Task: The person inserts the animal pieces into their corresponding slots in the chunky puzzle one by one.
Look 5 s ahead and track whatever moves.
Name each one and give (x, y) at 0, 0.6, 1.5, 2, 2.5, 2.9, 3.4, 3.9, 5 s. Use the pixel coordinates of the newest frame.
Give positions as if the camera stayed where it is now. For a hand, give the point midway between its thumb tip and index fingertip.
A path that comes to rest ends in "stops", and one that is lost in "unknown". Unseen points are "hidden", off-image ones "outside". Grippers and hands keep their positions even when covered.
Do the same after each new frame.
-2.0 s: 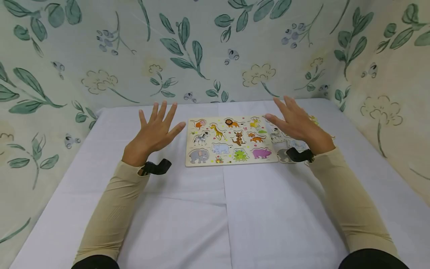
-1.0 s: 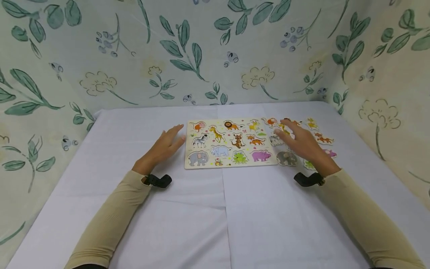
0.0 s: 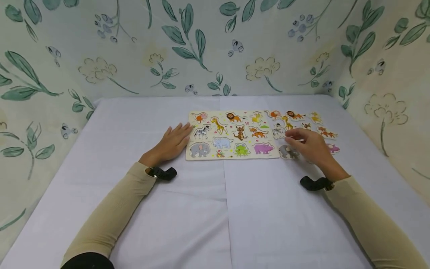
gray elephant puzzle piece: (288, 152) (288, 152) (289, 153) (289, 153) (289, 153) (289, 153) (288, 151) (283, 150) (234, 143)
right hand: (289, 136) (291, 144) (290, 149) (290, 150) (291, 149) (291, 149) (291, 148) (286, 147) (236, 140)

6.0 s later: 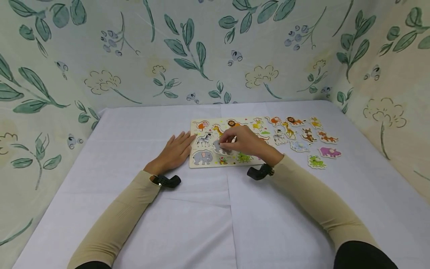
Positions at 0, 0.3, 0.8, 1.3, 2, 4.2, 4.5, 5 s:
gray elephant puzzle piece: (222, 147) (218, 146) (208, 145) (204, 147) (203, 153) (202, 157) stops
right hand: (223, 146) (219, 144) (209, 142) (204, 144) (203, 151) (202, 156) stops

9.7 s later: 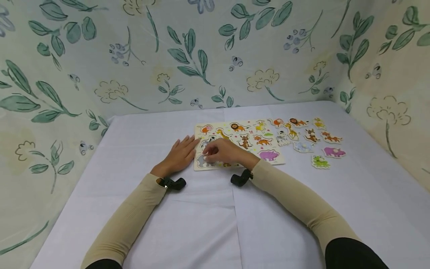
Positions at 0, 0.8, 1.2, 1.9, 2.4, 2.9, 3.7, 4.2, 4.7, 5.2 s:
right hand: (208, 157) (221, 140) (228, 135) (242, 123) (252, 116) (266, 110) (279, 109) (282, 110) (283, 115) (284, 120)

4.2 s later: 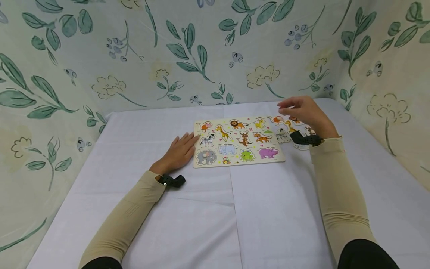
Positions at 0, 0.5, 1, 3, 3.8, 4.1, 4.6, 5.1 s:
right hand: (283, 108) (284, 112) (284, 118) (284, 132) stops

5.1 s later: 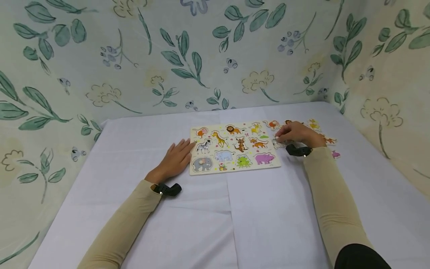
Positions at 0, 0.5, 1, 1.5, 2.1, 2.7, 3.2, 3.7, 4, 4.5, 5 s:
zebra puzzle piece: (279, 141) (279, 141) (279, 141) (279, 141) (279, 140) (277, 136) (266, 133) (247, 134) (238, 136) (219, 139) (205, 143)
right hand: (280, 138) (281, 138) (280, 138) (280, 138) (281, 137) (281, 132) (272, 128) (254, 130) (243, 132) (223, 134) (209, 139)

